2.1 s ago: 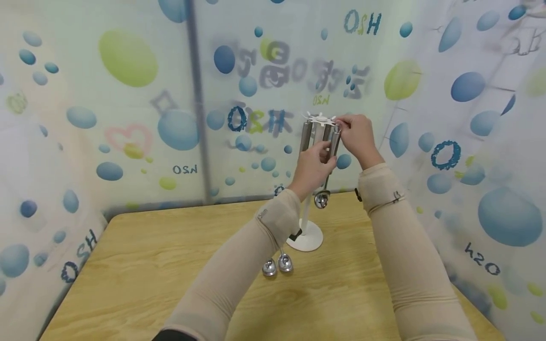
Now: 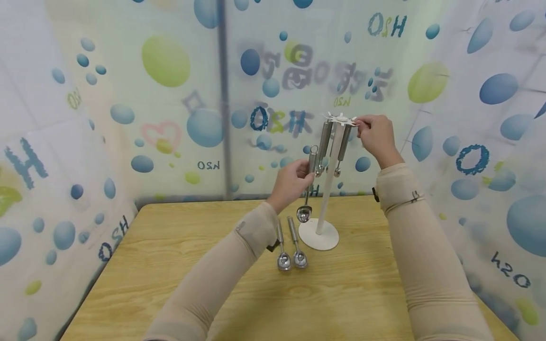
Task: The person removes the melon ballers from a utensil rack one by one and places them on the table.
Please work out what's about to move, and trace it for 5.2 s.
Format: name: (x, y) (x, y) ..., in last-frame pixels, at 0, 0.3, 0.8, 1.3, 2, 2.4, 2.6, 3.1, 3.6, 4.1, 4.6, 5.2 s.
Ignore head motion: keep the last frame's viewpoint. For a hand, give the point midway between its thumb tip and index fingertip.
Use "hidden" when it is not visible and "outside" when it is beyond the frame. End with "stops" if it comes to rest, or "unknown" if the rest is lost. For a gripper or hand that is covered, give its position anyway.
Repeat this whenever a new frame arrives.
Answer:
large steel scoop: (309, 186) (299, 188) (284, 193) (274, 202) (267, 213) (264, 219) (264, 224) (265, 234) (262, 240) (263, 244) stops
left hand: (310, 171) (299, 174) (285, 183) (275, 190) (265, 195) (262, 201) (260, 204) (259, 212) (256, 220) (259, 226) (260, 232) (259, 232)

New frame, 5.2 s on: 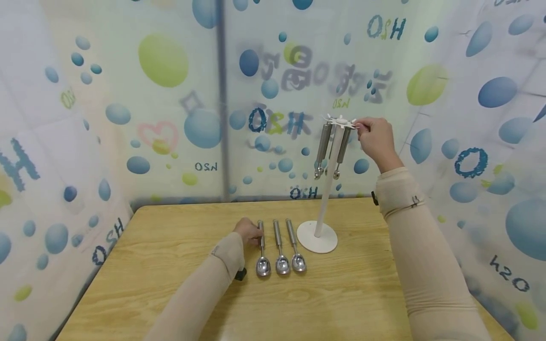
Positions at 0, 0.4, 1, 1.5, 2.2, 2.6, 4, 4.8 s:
small steel melon baller: (322, 148) (322, 148) (322, 148) (322, 148) (322, 148) (321, 147) (316, 149) (311, 150)
left hand: (257, 235) (256, 228) (276, 196) (298, 163) (317, 144) (320, 144) (315, 142) (311, 144)

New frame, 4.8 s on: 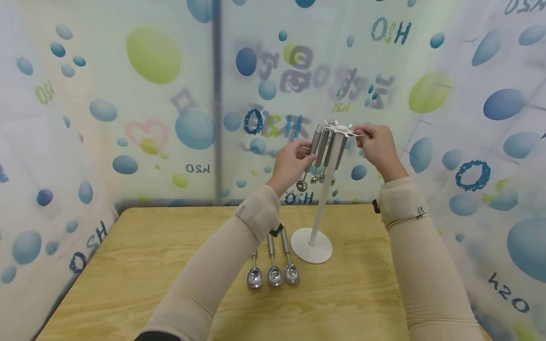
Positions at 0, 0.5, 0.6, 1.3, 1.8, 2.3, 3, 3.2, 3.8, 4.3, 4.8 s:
small steel melon baller: (311, 156) (303, 163) (300, 167) (271, 186) (260, 195) (245, 210) (236, 242) (236, 248) (235, 257) stops
left hand: (312, 151) (303, 156) (301, 158) (272, 177) (260, 187) (244, 199) (234, 231) (234, 237) (234, 249) stops

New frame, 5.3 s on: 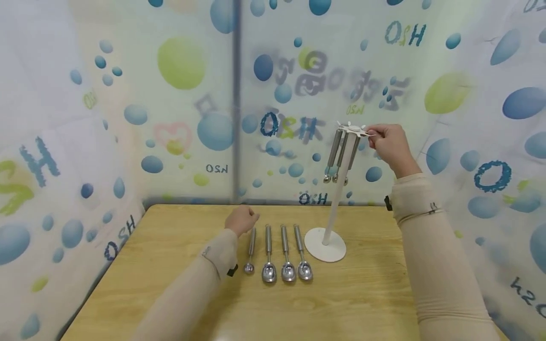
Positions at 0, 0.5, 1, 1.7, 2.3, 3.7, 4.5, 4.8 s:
small steel melon baller: (333, 154) (333, 154) (333, 154) (334, 156) (331, 156) (298, 169) (281, 180) (276, 184)
left hand: (252, 220) (303, 164) (323, 149) (332, 146) (332, 147) (300, 160) (284, 171) (278, 174)

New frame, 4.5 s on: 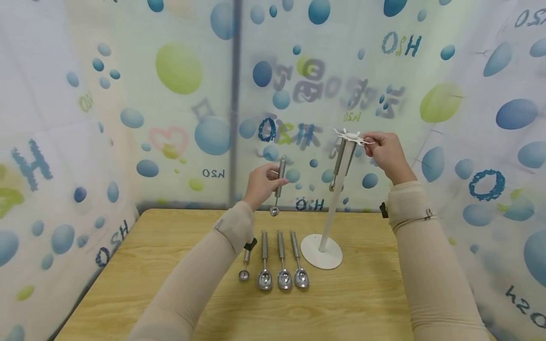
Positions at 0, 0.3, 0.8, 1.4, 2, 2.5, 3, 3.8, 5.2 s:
small steel melon baller: (279, 186) (274, 189) (259, 194) (240, 209) (230, 228) (227, 245) (228, 252) (228, 256) (225, 265)
left hand: (282, 176) (276, 179) (261, 184) (243, 198) (232, 218) (228, 232) (230, 242) (230, 247) (235, 225)

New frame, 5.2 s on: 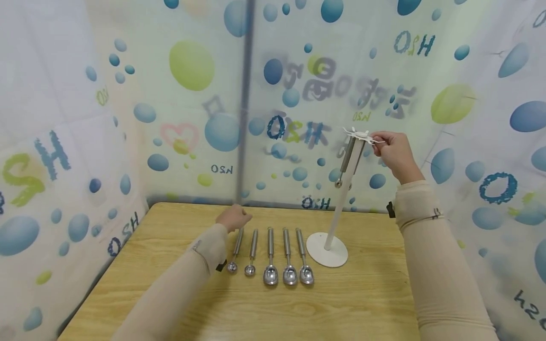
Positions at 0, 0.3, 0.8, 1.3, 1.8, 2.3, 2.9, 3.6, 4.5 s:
left hand: (243, 221) (275, 201) (318, 177) (328, 161) (337, 155) (342, 157) (342, 159) (342, 159) (337, 161)
right hand: (367, 139) (367, 140) (368, 138) (368, 139) (365, 138) (362, 138) (363, 136) (375, 131) (365, 135)

